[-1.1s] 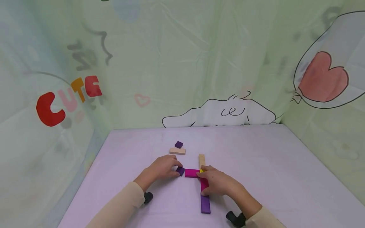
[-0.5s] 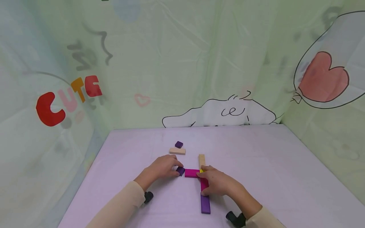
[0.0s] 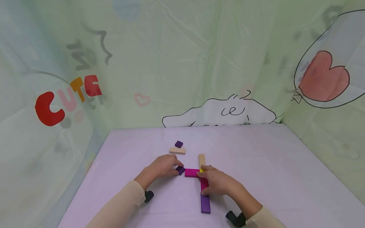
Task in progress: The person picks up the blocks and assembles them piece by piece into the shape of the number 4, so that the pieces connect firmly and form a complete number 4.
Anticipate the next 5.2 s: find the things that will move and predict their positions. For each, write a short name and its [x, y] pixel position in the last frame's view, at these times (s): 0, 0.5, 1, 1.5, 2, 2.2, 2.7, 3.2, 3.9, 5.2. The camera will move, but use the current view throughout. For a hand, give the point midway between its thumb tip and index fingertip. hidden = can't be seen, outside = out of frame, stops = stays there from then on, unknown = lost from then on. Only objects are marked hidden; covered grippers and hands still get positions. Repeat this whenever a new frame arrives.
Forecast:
long plain wooden block: [177, 151] [177, 151] [179, 151] [179, 150] [180, 152] [180, 152] [181, 153] [182, 154] [184, 157] [185, 159]
left hand: [189, 170] [190, 169] [183, 151] [181, 154] [183, 155] [184, 155] [186, 159] [189, 161] [192, 164] [190, 161]

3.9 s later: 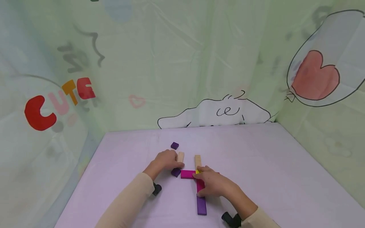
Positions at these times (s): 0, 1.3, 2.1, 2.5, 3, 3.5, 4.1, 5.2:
small purple square block: [175, 146] [175, 146] [176, 146] [177, 146] [176, 145] [177, 145] [182, 149] [183, 150]
left hand: [188, 165] [186, 162] [183, 148] [184, 148] [184, 148] [185, 146] [189, 148] [190, 148]

